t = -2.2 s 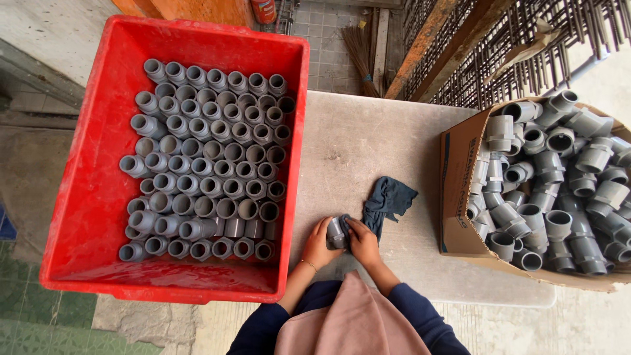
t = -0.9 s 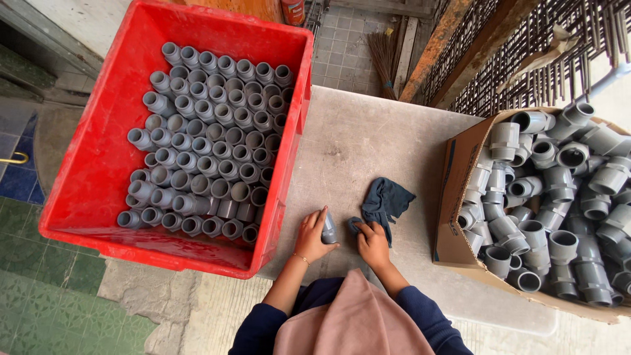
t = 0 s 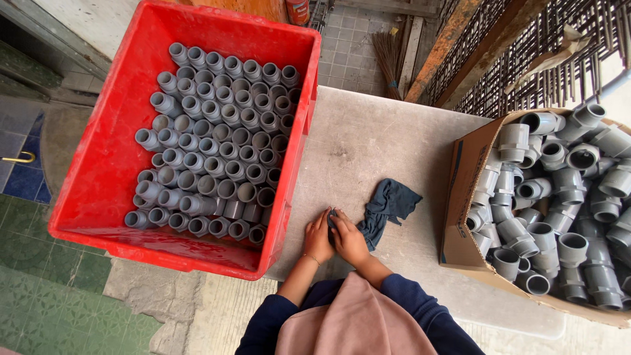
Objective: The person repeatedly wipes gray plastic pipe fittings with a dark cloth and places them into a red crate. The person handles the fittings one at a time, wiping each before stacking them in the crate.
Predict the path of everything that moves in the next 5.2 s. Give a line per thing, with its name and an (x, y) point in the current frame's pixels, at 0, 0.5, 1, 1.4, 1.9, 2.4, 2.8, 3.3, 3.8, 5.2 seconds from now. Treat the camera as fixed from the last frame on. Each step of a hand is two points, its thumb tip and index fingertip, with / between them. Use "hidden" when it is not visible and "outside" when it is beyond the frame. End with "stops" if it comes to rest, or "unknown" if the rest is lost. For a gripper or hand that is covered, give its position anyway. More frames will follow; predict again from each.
gray plastic pipe fitting: (332, 223) (336, 227) (334, 229) (333, 228) (336, 226) (337, 228) (334, 227) (338, 228) (344, 226) (344, 231)
right hand: (331, 228)/(328, 215) (342, 225)/(336, 213) (343, 224)/(341, 214) (334, 234)/(325, 224) (346, 250)/(334, 243) (358, 250)/(345, 239) (334, 242)/(328, 227) (338, 249)/(326, 242) (352, 250)/(340, 244) (359, 239)/(354, 229)

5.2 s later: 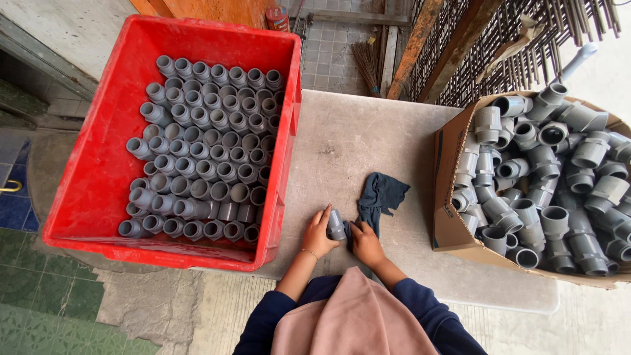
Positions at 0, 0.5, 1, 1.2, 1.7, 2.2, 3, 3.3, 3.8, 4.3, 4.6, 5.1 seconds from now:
right hand: (352, 232)/(346, 223) (345, 242)/(331, 240) (348, 245)/(331, 239) (375, 240)/(359, 229) (373, 242)/(357, 230) (370, 237)/(355, 226) (358, 238)/(345, 225) (324, 255)/(321, 228) (338, 244)/(324, 239) (343, 240)/(329, 237) (357, 229)/(346, 219) (342, 234)/(331, 223)

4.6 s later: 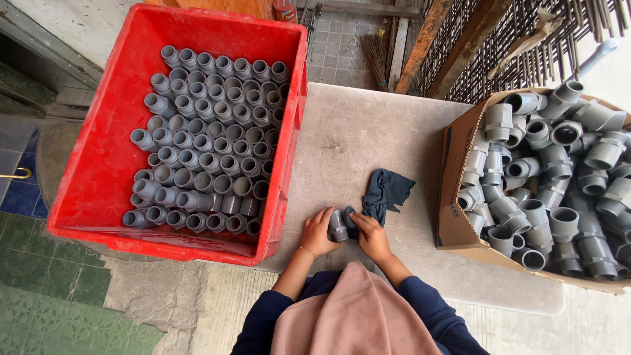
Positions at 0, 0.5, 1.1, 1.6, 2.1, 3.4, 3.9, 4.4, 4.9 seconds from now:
gray plastic pipe fitting: (337, 226) (334, 226) (335, 222) (332, 221) (331, 222) (330, 221) (344, 225) (222, 211) (210, 213)
left hand: (339, 246)/(334, 206) (336, 244)/(335, 209) (337, 243)/(333, 204) (335, 240)/(330, 204) (336, 241)/(324, 202) (339, 237)/(321, 206) (342, 236)/(329, 212) (207, 238)/(205, 211) (202, 228)/(208, 205)
right hand: (360, 225)/(349, 215) (345, 230)/(334, 218) (353, 245)/(338, 241) (354, 240)/(337, 233) (342, 214)/(340, 206) (364, 239)/(350, 234) (338, 242)/(342, 215) (226, 218)/(226, 188) (223, 206)/(215, 192)

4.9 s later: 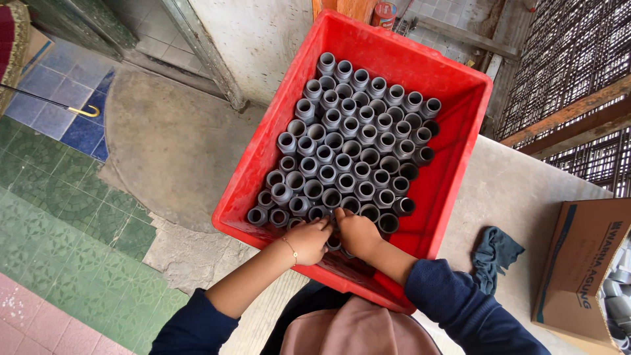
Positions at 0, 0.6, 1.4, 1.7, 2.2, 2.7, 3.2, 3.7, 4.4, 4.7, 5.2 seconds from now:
gray plastic pipe fitting: (334, 235) (337, 222) (363, 229) stops
gray plastic pipe fitting: (628, 315) (628, 315) (628, 315) (628, 315) (628, 315) outside (518, 282) (437, 268) (431, 268) stops
left hand: (329, 250)/(332, 225) (326, 258)/(338, 230) (371, 265)/(375, 223) (499, 307)/(513, 258) outside outside (519, 309)/(522, 255) (435, 289)/(438, 246) (434, 290)/(437, 247) (426, 286)/(428, 245) (428, 282)/(430, 250)
right hand: (346, 230)/(339, 212) (343, 240)/(338, 208) (412, 262)/(407, 235) (526, 289)/(528, 263) outside outside (530, 307)/(537, 269) (465, 279)/(479, 264) (448, 271)/(444, 256) (445, 274)/(444, 258) (449, 288)/(439, 275)

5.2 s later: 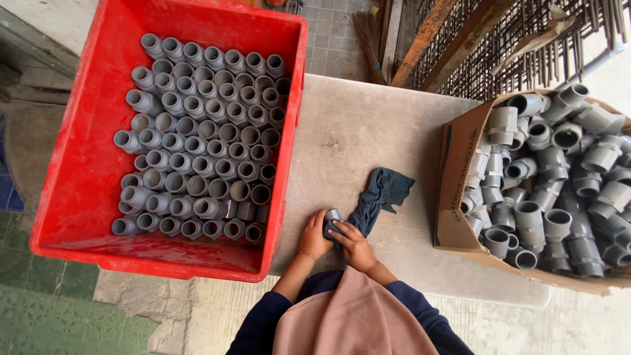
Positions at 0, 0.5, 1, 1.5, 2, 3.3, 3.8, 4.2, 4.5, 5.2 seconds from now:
left hand: (332, 239)/(327, 208) (336, 240)/(321, 211) (338, 248)/(322, 207) (338, 245)/(323, 211) (333, 242)/(325, 208) (329, 250)/(313, 220) (331, 247)/(311, 218) (338, 255)/(318, 210) (333, 244)/(325, 210) (335, 252)/(314, 217)
right hand: (341, 240)/(326, 230) (339, 224)/(324, 211) (353, 217)/(340, 203) (335, 231)/(323, 218) (345, 248)/(329, 242) (330, 239)/(322, 224) (330, 222)/(324, 209) (349, 231)/(344, 221) (342, 239)/(336, 233) (344, 232)/(337, 220)

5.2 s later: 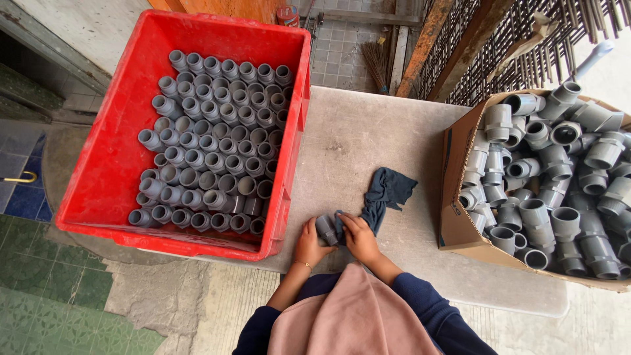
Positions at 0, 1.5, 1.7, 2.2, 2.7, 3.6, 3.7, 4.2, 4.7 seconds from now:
right hand: (344, 227)/(337, 215) (337, 244)/(330, 241) (348, 237)/(342, 233) (349, 235)/(341, 230) (353, 239)/(343, 231) (343, 247)/(333, 242) (352, 238)/(344, 230) stops

